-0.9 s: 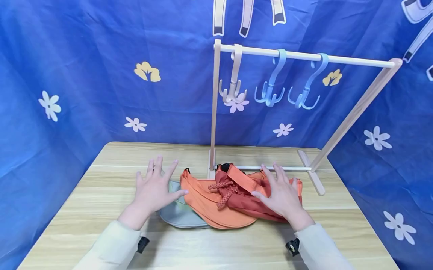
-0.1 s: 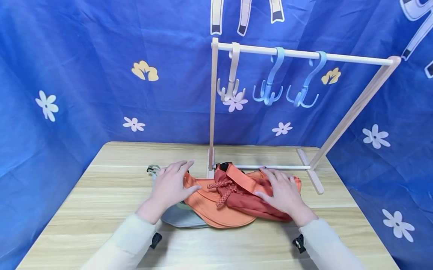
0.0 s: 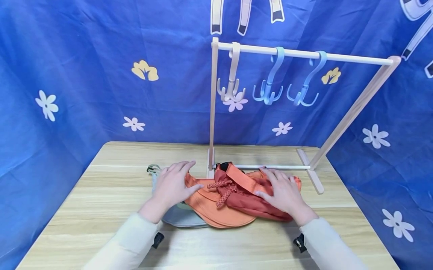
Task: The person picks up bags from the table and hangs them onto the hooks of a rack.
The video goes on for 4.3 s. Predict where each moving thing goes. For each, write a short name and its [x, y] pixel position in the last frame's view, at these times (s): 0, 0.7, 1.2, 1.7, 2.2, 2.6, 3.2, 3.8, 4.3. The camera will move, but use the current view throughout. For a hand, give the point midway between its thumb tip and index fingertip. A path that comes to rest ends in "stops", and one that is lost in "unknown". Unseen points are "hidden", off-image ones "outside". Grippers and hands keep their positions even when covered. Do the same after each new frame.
left hand: [187, 173] [202, 174] [212, 173] [226, 173] [236, 175] [242, 178] [242, 182] [241, 185] [240, 185]
right hand: [247, 181] [252, 183] [253, 184] [253, 184] [253, 183] [253, 183] [253, 184] [255, 188] [257, 187]

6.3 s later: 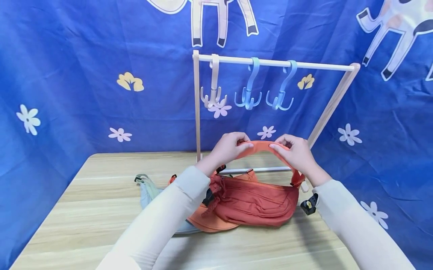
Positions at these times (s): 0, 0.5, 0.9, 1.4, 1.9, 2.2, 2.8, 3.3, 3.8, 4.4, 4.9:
dark red waist bag with orange strap: [254, 202] [259, 202] [264, 190] [268, 181] [269, 170] [269, 171] [267, 169] [270, 172] [270, 173] [267, 173] [265, 173]
left hand: [240, 147] [246, 135] [249, 126] [253, 112] [254, 98] [254, 95] [252, 101] [256, 104] [258, 108] [251, 117] [241, 126]
right hand: [262, 146] [267, 134] [271, 124] [275, 108] [277, 92] [275, 88] [273, 94] [275, 98] [277, 100] [281, 105] [282, 112]

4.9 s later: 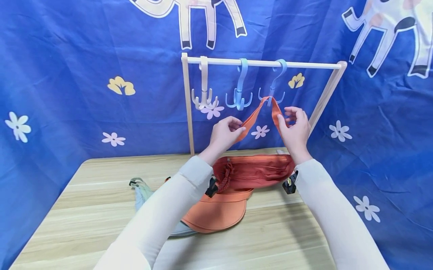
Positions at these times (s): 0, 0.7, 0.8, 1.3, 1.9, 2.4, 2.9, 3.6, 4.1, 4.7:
dark red waist bag with orange strap: [256, 172] [245, 175] stops
orange crescent shoulder bag: [215, 209] [215, 209] [215, 209] [215, 209] [215, 209] [215, 209] [215, 209] [199, 210] [198, 210] [193, 214]
left hand: [232, 126] [214, 144] [210, 148] [198, 163] [192, 178] [189, 185] [188, 192] [188, 197] stops
right hand: [272, 111] [260, 132] [256, 135] [239, 155] [222, 175] [212, 187] [208, 193] [207, 195] stops

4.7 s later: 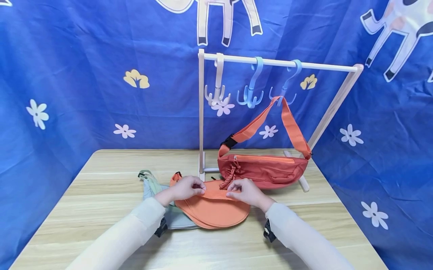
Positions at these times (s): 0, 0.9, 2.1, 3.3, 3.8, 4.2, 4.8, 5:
orange crescent shoulder bag: [214, 205] [212, 209] [210, 220] [213, 216] [227, 205] [240, 190] [243, 173] [246, 173]
left hand: [193, 193] [188, 180] [187, 160] [204, 141] [215, 127] [222, 117] [229, 98] [231, 94]
right hand: [215, 195] [211, 184] [211, 166] [224, 142] [235, 127] [243, 115] [249, 95] [251, 91]

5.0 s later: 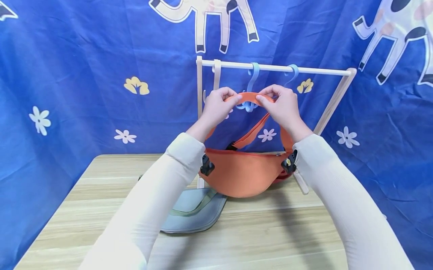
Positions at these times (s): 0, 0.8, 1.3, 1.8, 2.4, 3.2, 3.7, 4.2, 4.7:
left hand: [228, 98] [232, 100] [234, 107] [231, 112] [225, 116] [211, 134] [198, 150] [183, 164] [172, 178]
right hand: [248, 95] [249, 96] [250, 103] [252, 105] [257, 104] [247, 123] [235, 140] [220, 157] [204, 174]

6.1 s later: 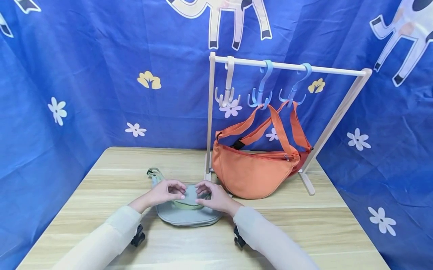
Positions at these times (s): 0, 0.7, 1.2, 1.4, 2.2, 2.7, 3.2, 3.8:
gray-green crescent shoulder bag: [189, 205] [189, 205] [189, 206] [189, 206] [181, 212] [173, 218] [167, 222] [160, 231]
left hand: [173, 194] [170, 202] [166, 205] [165, 204] [152, 202] [144, 198] [143, 188] [141, 178]
right hand: [183, 195] [183, 200] [184, 202] [183, 202] [171, 201] [161, 198] [157, 190] [156, 183]

